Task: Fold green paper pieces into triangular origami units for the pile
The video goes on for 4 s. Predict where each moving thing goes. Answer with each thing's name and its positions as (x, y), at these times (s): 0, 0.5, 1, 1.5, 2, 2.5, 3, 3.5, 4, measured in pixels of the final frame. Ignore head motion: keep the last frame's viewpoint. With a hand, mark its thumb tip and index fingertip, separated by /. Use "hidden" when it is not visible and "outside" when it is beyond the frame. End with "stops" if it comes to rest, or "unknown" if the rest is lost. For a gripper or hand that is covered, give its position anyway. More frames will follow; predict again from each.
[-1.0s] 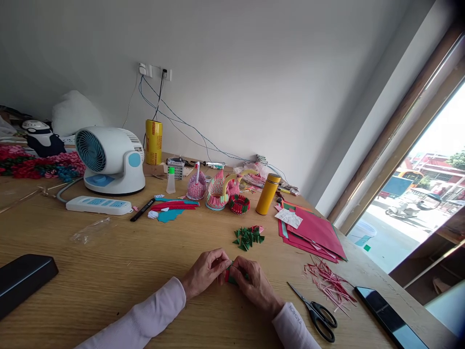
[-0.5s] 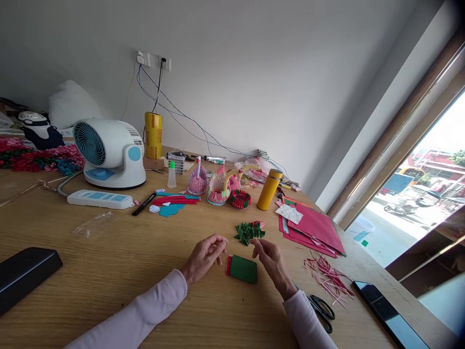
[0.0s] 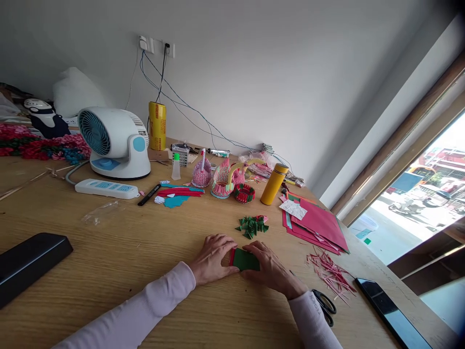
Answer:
left hand: (238, 273)/(240, 248) (237, 270)/(238, 250) (239, 262)/(237, 253) (237, 259)/(237, 253) (237, 258)/(236, 254) (237, 256)/(236, 252) (237, 253)/(236, 252) stops
right hand: (243, 274)/(242, 251) (243, 271)/(241, 252) (243, 269)/(241, 257) (246, 265)/(242, 258) (248, 263)/(244, 261) (247, 264)/(244, 262) (243, 271)/(244, 261) (242, 271)/(244, 261) (241, 267)/(244, 262)

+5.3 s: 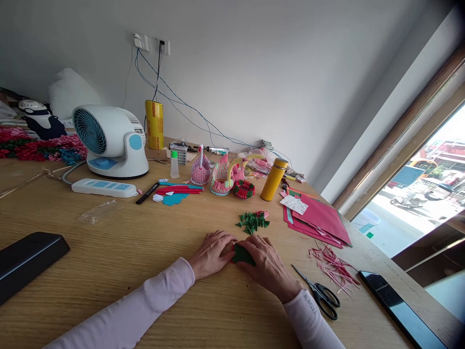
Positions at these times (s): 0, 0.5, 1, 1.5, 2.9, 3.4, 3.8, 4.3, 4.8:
small green paper piece: (243, 253) (244, 243) (243, 242) (242, 245) (242, 234) (237, 236) (238, 242) (243, 241) (243, 240)
left hand: (234, 253)/(239, 243) (238, 240)/(232, 246) (238, 241)/(242, 245) (234, 242)/(238, 243) (245, 245)/(242, 246) (238, 236)/(237, 239) (239, 239)/(235, 237) (240, 246)/(237, 252) (240, 246)/(235, 253)
right hand: (239, 263)/(236, 247) (246, 241)/(249, 244) (248, 242)/(246, 242) (251, 244)/(251, 244) (246, 240)/(245, 246) (240, 244)/(240, 252) (243, 245)/(244, 252) (246, 241)/(246, 244) (246, 241)/(247, 236)

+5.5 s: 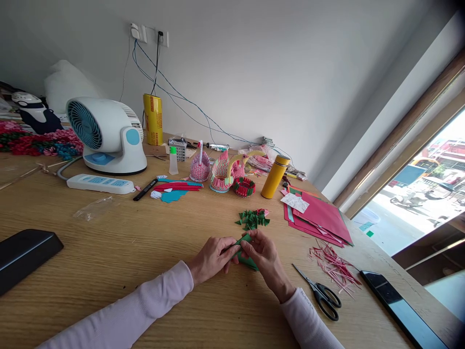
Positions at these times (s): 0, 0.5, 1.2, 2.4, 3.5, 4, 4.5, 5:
small green paper piece: (243, 240) (244, 242) (257, 233) (241, 240) (227, 237) (223, 232) (227, 239) (229, 243)
left hand: (242, 246)/(237, 260) (242, 247)/(240, 260) (236, 241)/(236, 249) (241, 249)/(234, 257) (236, 234)/(236, 235) (237, 237)/(235, 232) (237, 246)/(239, 240) (241, 250)/(241, 244)
right hand: (243, 242)/(245, 239) (242, 243)/(244, 246) (265, 229)/(269, 233) (258, 235)/(258, 228) (241, 248)/(239, 239) (239, 248)/(239, 242) stops

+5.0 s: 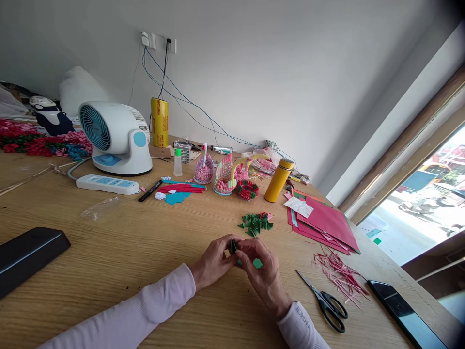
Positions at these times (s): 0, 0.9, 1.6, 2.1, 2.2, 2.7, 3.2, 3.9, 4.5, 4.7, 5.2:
small green paper piece: (232, 246) (232, 247) (232, 248) (232, 248) (232, 248) (234, 248) (236, 249) (238, 248) (240, 247) (240, 247) (235, 266)
left hand: (244, 254)/(244, 247) (240, 258)/(244, 251) (243, 258)/(246, 253) (244, 255)/(245, 252) (243, 255)/(245, 251) (241, 253)/(243, 248) (245, 257)/(243, 252) (246, 257)/(241, 254) (241, 242)/(242, 246) stops
right hand: (239, 254)/(239, 248) (237, 257)/(237, 249) (241, 255)/(238, 250) (241, 254)/(239, 250) (242, 254)/(239, 248) (243, 253)/(239, 245) (247, 248)/(244, 251) (248, 246)/(245, 240) (248, 245)/(247, 244) stops

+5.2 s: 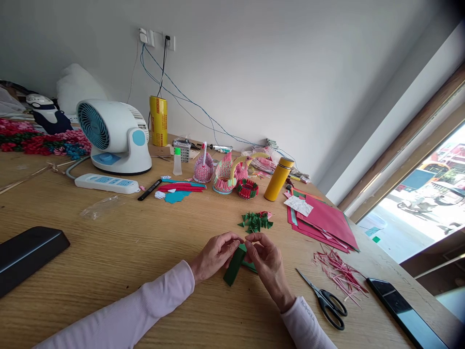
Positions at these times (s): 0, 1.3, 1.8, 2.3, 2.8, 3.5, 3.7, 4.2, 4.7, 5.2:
small green paper piece: (235, 265) (231, 267) (231, 267) (231, 269) (231, 269) (231, 271) (231, 271) (232, 273) (231, 274) (231, 278)
right hand: (247, 242)/(246, 243) (245, 257)/(246, 267) (244, 260)/(244, 269) (244, 261)/(244, 271) (243, 261)/(243, 272) (244, 262)/(245, 273) (244, 263)/(245, 274) (244, 261)/(247, 274) (240, 266)/(239, 273) (239, 267)/(236, 276)

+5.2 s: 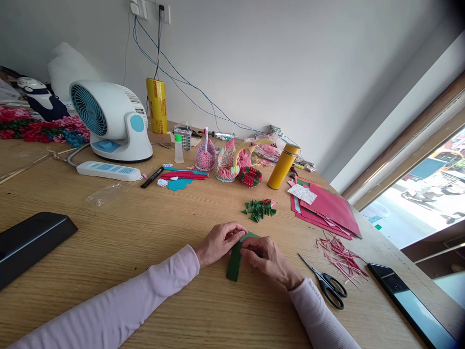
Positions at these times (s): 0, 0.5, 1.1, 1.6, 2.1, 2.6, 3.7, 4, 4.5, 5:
small green paper piece: (235, 262) (231, 259) (230, 253) (229, 253) (229, 254) (248, 225) (243, 226) (245, 228) (246, 237) (246, 236)
left hand: (247, 234)/(247, 236) (244, 230)/(247, 235) (239, 224)/(245, 229) (240, 224)/(245, 229) (240, 224)/(245, 229) (245, 229)/(246, 233) (246, 226)/(242, 233) (247, 229)/(244, 238) (247, 230)/(244, 239) (249, 235)/(245, 234)
right hand: (242, 252)/(240, 260) (240, 253)/(244, 267) (236, 258)/(242, 271) (237, 258)/(241, 271) (238, 258)/(241, 269) (250, 234)/(251, 242) (248, 230)/(249, 233) (247, 229)/(249, 232) (251, 230)/(248, 235) (252, 230)/(250, 234)

